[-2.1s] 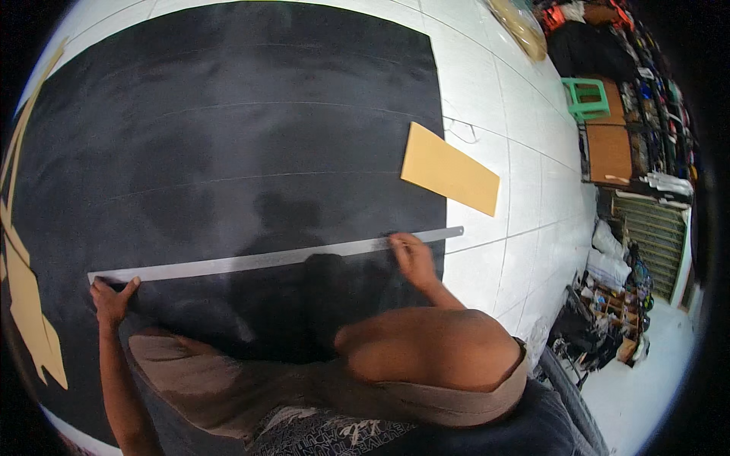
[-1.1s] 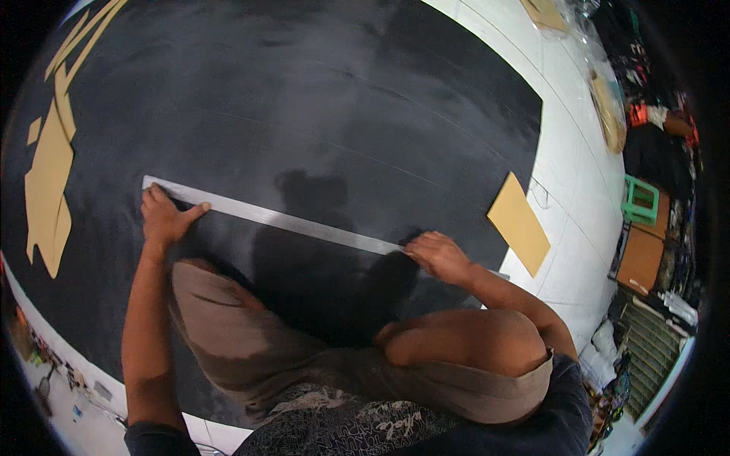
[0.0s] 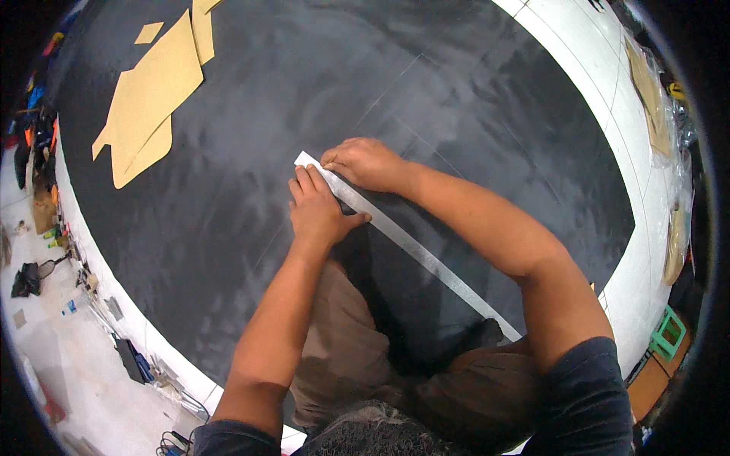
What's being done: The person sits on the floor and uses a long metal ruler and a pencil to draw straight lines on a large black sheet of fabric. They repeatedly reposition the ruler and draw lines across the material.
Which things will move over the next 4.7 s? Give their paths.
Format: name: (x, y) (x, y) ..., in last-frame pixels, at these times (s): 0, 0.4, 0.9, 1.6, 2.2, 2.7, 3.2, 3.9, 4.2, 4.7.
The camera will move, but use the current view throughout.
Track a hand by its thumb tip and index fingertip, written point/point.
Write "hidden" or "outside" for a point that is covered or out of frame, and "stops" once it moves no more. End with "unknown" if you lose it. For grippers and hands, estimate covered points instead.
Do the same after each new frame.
long metal ruler: (416, 251) (421, 257) (431, 262) (430, 266) (461, 287) (437, 297) (408, 276) (414, 289) (427, 284) (433, 296)
left hand: (361, 220)/(308, 167) (359, 219)/(304, 166) (359, 217)/(304, 165) (349, 210)/(291, 157) (342, 199)/(288, 150) (285, 218)/(267, 183) (256, 305)/(231, 296) (254, 306)/(229, 297) (251, 296)/(228, 288) (246, 257)/(227, 242)
right hand: (327, 168)/(324, 165) (382, 216)/(374, 211) (459, 278)/(449, 273) (426, 259)/(420, 253) (525, 341)/(528, 334) (487, 350)/(494, 341) (502, 357)/(510, 347) (486, 365)/(498, 353) (480, 367)/(491, 357) (481, 377)/(491, 367)

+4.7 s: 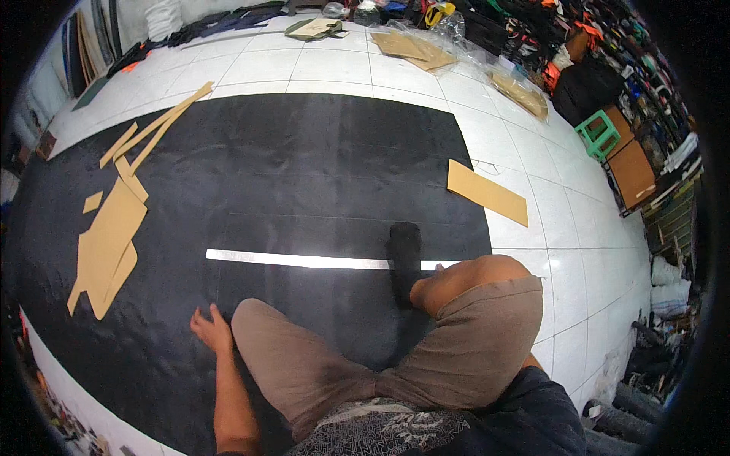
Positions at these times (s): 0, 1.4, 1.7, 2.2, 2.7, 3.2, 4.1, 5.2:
long metal ruler: (356, 263) (366, 310) (363, 304) (366, 292) (367, 290) (365, 291) stops
rectangular tan cardboard template: (487, 193) (485, 205) (499, 221) (487, 240) (495, 245) stops
yellow pencil: hidden hidden (467, 204) (453, 210) (462, 216) (466, 221) (463, 221) (463, 226)
left hand: (210, 307)/(194, 309) (232, 280)/(204, 265) (234, 284)/(203, 264) (238, 278)/(208, 260) stops
right hand: (453, 281)/(454, 270) (446, 199)/(448, 175) (465, 223)/(466, 204) (449, 223)/(454, 210) (457, 237)/(459, 216) (465, 241)/(465, 225) stops

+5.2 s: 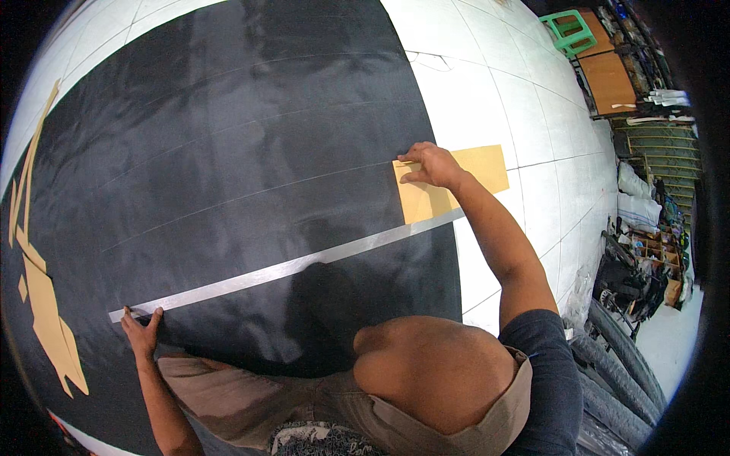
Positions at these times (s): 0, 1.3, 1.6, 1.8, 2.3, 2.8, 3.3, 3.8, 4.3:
long metal ruler: (297, 264) (232, 288) (211, 291) (198, 295) (194, 298) (194, 298) (198, 297) (199, 295) (237, 284)
rectangular tan cardboard template: (452, 182) (279, 185) (205, 211) (197, 235) (190, 252) (191, 252) (189, 254) (193, 254) (294, 203)
yellow pencil: (405, 161) (226, 178) (141, 197) (132, 213) (131, 234) (132, 232) (132, 235) (133, 239) (230, 175)
left hand: (158, 311)/(124, 307) (171, 311)/(131, 316) stops
right hand: (404, 181)/(402, 158) (227, 190)/(229, 177) (145, 215)/(147, 198) (133, 229)/(136, 215) (133, 248)/(134, 233) (137, 251)/(138, 232) (135, 255)/(135, 234) (137, 254)/(134, 238) (236, 189)/(236, 173)

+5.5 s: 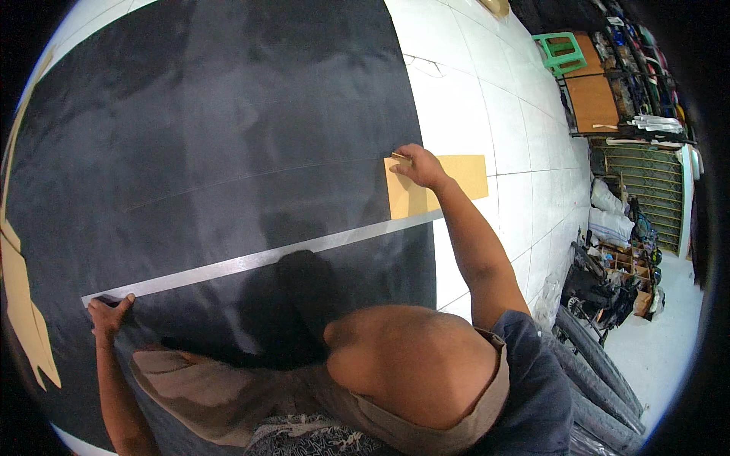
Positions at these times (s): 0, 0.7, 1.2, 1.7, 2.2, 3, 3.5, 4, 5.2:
long metal ruler: (274, 255) (270, 257) (271, 255) (270, 254) (266, 256) (251, 261) (232, 267) (201, 272) (171, 280)
rectangular tan cardboard template: (436, 185) (436, 177) (431, 164) stops
yellow pencil: (399, 155) (405, 143) (443, 219) (446, 214) (419, 221) hidden hidden hidden hidden
left hand: (130, 299)/(94, 299) (133, 298)/(94, 300) (132, 296)/(93, 299) (131, 297)/(92, 298) (132, 297)/(92, 299) (135, 297)/(94, 300) (138, 296)/(96, 301) (140, 293)/(98, 297) (145, 295)/(100, 298)
right hand: (393, 168)/(397, 154) (397, 152)/(403, 139) (441, 209)/(434, 211) (435, 210)/(431, 212) (414, 215)/(413, 213) (309, 249)/(305, 244) (337, 241)/(331, 235) (291, 249)/(279, 247) (102, 291)/(102, 288)

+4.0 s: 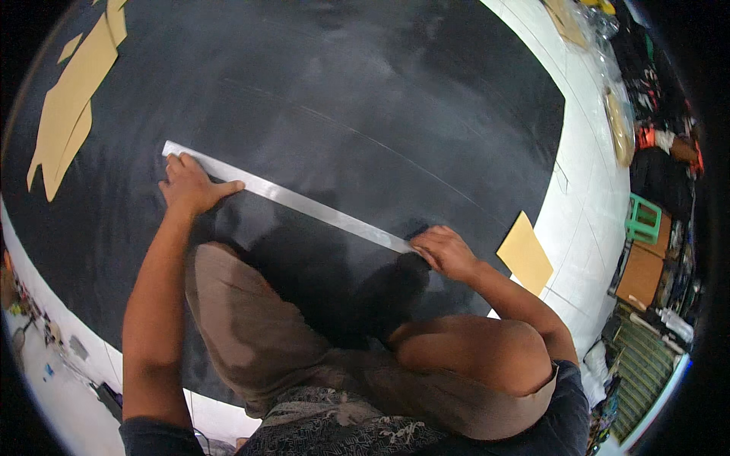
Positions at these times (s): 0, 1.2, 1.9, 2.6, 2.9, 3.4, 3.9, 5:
long metal ruler: (331, 215) (291, 200) (309, 206) (345, 218) (353, 221) (378, 231) (364, 241) (337, 270)
yellow pencil: hidden hidden hidden hidden (472, 272) (453, 280) (441, 287) (437, 312)
left hand: (240, 187)/(181, 155) (245, 192)/(184, 158) (242, 189)/(182, 156) (236, 183)/(178, 151) (221, 180)/(168, 153) (222, 175)/(172, 145) (209, 194)/(160, 165) (206, 233)/(173, 214)
right hand: (418, 250)/(410, 242) (199, 154)/(197, 151) (294, 197)/(289, 191) (360, 224)/(353, 216) (471, 269)/(469, 264) (464, 278)/(466, 271) (439, 289)/(444, 282) (433, 314)/(438, 302)

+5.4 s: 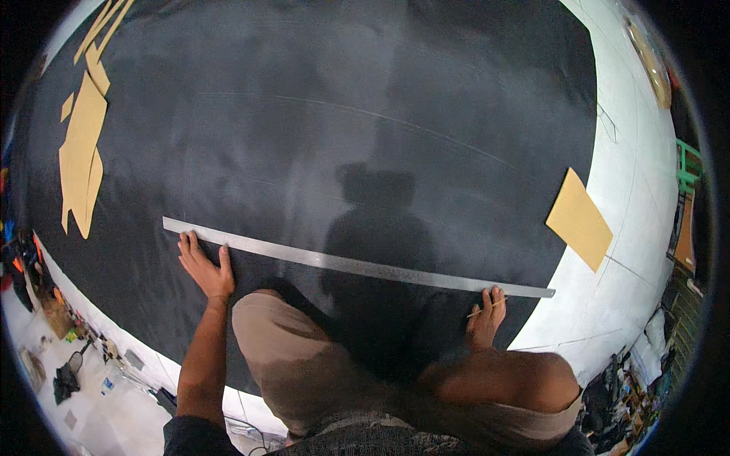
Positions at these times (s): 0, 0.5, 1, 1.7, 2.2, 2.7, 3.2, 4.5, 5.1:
long metal ruler: (356, 267) (383, 252) (384, 264) (378, 252) (376, 257) (373, 250) (378, 251) (373, 253) (375, 259)
rectangular tan cardboard template: (579, 220) (579, 220) (579, 220) (580, 220) (568, 248) (556, 272) (561, 275) (553, 277) (555, 278)
yellow pencil: (486, 308) (482, 291) (480, 302) (566, 184) hidden hidden hidden hidden hidden
left hand: (225, 246)/(191, 232) (221, 225)/(188, 215) (242, 232)/(190, 216) (229, 236)/(183, 220) (218, 236)/(176, 220) stops
right hand: (477, 307)/(486, 290) (474, 293)/(482, 279) (473, 301)/(479, 295) (560, 192)/(572, 173) (538, 232)/(556, 206) (524, 281)/(530, 247) (531, 269)/(547, 243) (529, 257)/(538, 240) (530, 260)/(538, 243)

